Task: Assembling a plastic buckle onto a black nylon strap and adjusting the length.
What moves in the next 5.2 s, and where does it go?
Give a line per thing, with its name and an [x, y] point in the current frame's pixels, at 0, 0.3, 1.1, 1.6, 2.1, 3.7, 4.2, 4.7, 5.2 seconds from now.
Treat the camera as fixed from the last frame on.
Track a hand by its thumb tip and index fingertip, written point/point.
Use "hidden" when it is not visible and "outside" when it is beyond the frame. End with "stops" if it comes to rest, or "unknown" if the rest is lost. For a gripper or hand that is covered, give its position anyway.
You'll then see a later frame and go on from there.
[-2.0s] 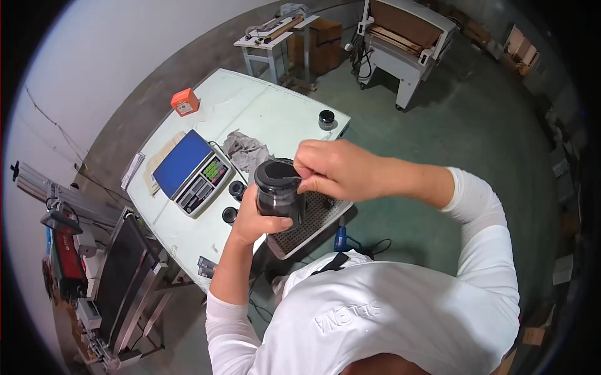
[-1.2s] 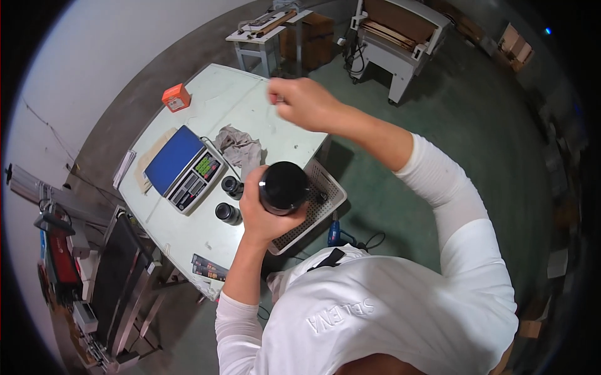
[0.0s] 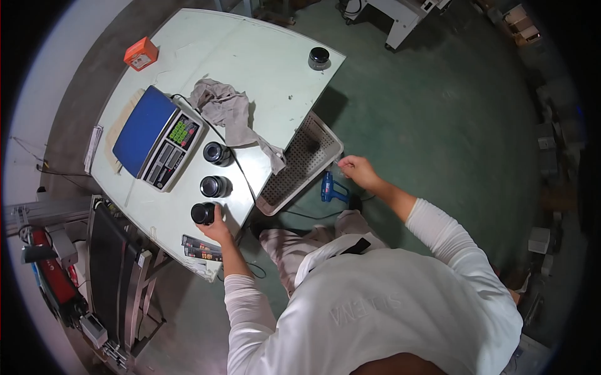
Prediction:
dark jar with black lid: [205, 214] [207, 213] [227, 203] hidden hidden hidden hidden hidden hidden
torn clear plastic seal: [336, 165] [315, 143] hidden hidden hidden hidden hidden hidden hidden
left hand: [217, 206]/[201, 211] [220, 209]/[200, 214] [297, 191]/[286, 176] [410, 163]/[409, 159] [373, 128]/[367, 125] [512, 246]/[511, 242] [510, 251]/[510, 249] [509, 300]/[508, 299] [506, 315]/[505, 315]
right hand: [342, 168]/[339, 164] [325, 148]/[325, 139] [351, 146]/[351, 141] [445, 249]/[443, 249] [408, 262]/[403, 263] [495, 299]/[494, 298] [500, 322]/[501, 322] [482, 337]/[482, 336] [485, 342]/[483, 342]

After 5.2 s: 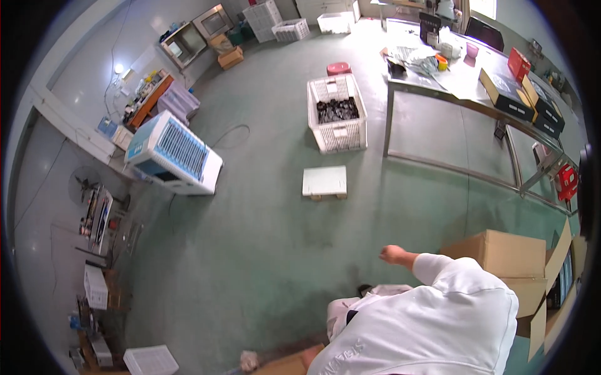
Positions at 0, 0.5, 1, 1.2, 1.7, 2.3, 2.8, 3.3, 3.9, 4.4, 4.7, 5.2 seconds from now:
left hand: [308, 339]/[306, 337] [208, 240]/[208, 241] [218, 166]/[216, 170] [216, 140]/[215, 143] [238, 65]/[239, 66] [250, 66]/[249, 68] [269, 42]/[266, 44] [281, 26]/[281, 27] [290, 19]/[290, 21] [305, 9]/[305, 10] outside/[314, 1] [318, 0]/[318, 1]
right hand: [380, 257]/[384, 256] [317, 203]/[322, 204] [265, 121]/[268, 123] [256, 102]/[258, 104] [300, 96]/[302, 99] [291, 48]/[294, 50] [303, 35]/[305, 37] [308, 23]/[310, 24] [317, 4]/[318, 6] outside outside [322, 3]/[321, 4]

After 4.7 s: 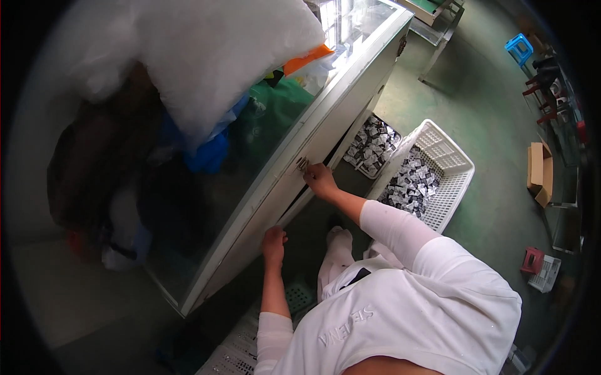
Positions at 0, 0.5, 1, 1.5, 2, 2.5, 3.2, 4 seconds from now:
white drop-down cabinet door: [302, 176] [302, 176] [302, 176] [302, 176] [302, 176] [326, 179] [349, 201] [371, 193]
small key on a cord: [305, 169] [365, 208] [355, 205] [330, 183] [304, 163] [330, 185] [368, 221] hidden
left hand: [278, 229]/[279, 228] [311, 214]/[313, 214] [349, 209]/[345, 191] [326, 193]/[328, 188] [300, 218]/[304, 215] [310, 213]/[314, 209] [302, 154]/[298, 149] [254, 120]/[260, 124]
right hand: [310, 172]/[310, 171] [364, 213]/[367, 218] [359, 180]/[340, 204] [333, 189]/[327, 199] [306, 166]/[304, 174] [330, 188]/[326, 196] [358, 226]/[360, 230] [378, 227]/[377, 221]

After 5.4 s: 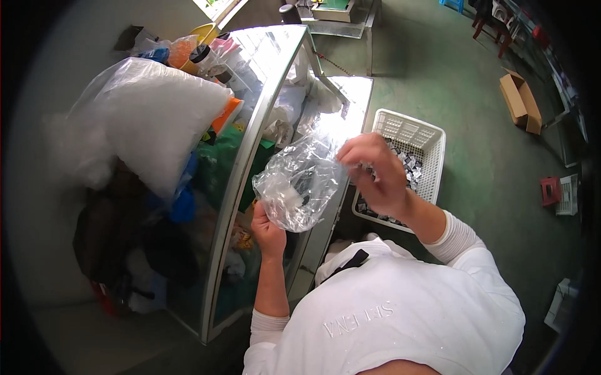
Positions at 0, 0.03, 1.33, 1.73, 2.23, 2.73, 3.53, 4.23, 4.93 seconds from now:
white drop-down cabinet door: [324, 192] [324, 192] [324, 192] [324, 192] [324, 192] [324, 192] [324, 192] [324, 192] [310, 201]
clear plastic bag: [298, 184] [298, 184] [311, 200] [304, 199] [309, 192] [311, 201] [299, 188] [285, 179] [271, 171]
small clear shrink band: hidden hidden hidden hidden hidden [321, 195] [329, 185] [379, 214] [342, 212]
left hand: [278, 205]/[278, 197] [279, 205]/[279, 198] [277, 213]/[278, 203] [273, 212]/[274, 206] [278, 204]/[281, 201] [281, 205]/[283, 200] [274, 203]/[275, 199] [261, 167]/[260, 169] [322, 261]/[324, 258]
right hand: [344, 168]/[341, 162] [340, 181]/[336, 173] [305, 206]/[299, 203] [298, 207]/[294, 198] [307, 201]/[300, 194] [308, 206]/[314, 192] [338, 185]/[336, 181] [384, 210]/[381, 207] [338, 208]/[328, 200]

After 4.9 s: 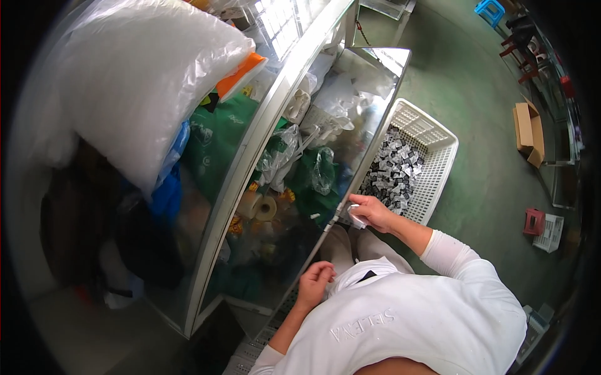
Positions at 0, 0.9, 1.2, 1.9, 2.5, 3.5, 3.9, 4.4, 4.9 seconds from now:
white drop-down cabinet door: [324, 202] [279, 192] [272, 185] [270, 185] [273, 183] [271, 171] [275, 171] stops
small key on a cord: hidden hidden hidden hidden [285, 189] [260, 186] [258, 183] stops
small clear shrink band: [356, 217] [263, 214] [261, 218] [258, 223] [257, 217] [259, 222] [258, 218] stops
left hand: [327, 269]/[330, 264] [258, 220]/[264, 209] [259, 217]/[266, 217] [259, 229]/[262, 225] [258, 224]/[260, 221] stops
right hand: [353, 213]/[341, 199] [273, 227]/[268, 216] [268, 224]/[263, 202] [287, 217]/[290, 213] [293, 208]/[289, 196] [264, 188]/[262, 192] [264, 187]/[265, 194] [263, 181]/[266, 187] [261, 185]/[261, 188]

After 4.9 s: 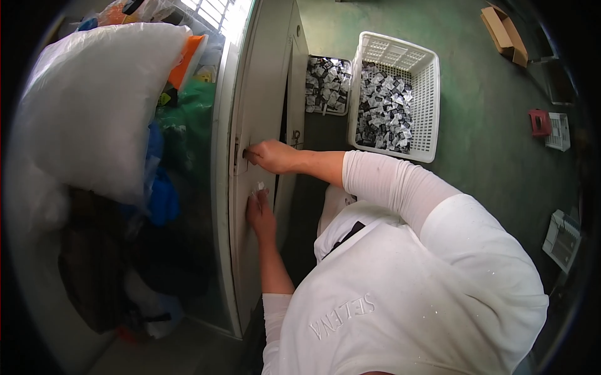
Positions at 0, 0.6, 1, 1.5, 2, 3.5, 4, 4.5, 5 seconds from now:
small key on a cord: [246, 154] [238, 153] [293, 145] [293, 145] [293, 145] hidden hidden hidden hidden
small clear shrink band: [260, 187] [255, 186] [257, 186] [313, 171] [445, 209] [531, 180] [557, 178] [566, 178] [576, 177]
left hand: [261, 194]/[264, 192] [256, 192]/[259, 190] [261, 192]/[264, 191] [320, 180]/[322, 178] [454, 216]/[448, 216] [530, 193]/[526, 190] [558, 184]/[556, 182] [566, 184]/[564, 181] [577, 182]/[575, 178]
right hand: [249, 157]/[252, 161] [241, 156]/[243, 161] [302, 155]/[306, 146] [407, 206]/[404, 205] [468, 227]/[464, 222] [535, 194]/[536, 188] [564, 186]/[563, 185] [573, 187]/[573, 187] [582, 179]/[582, 181]

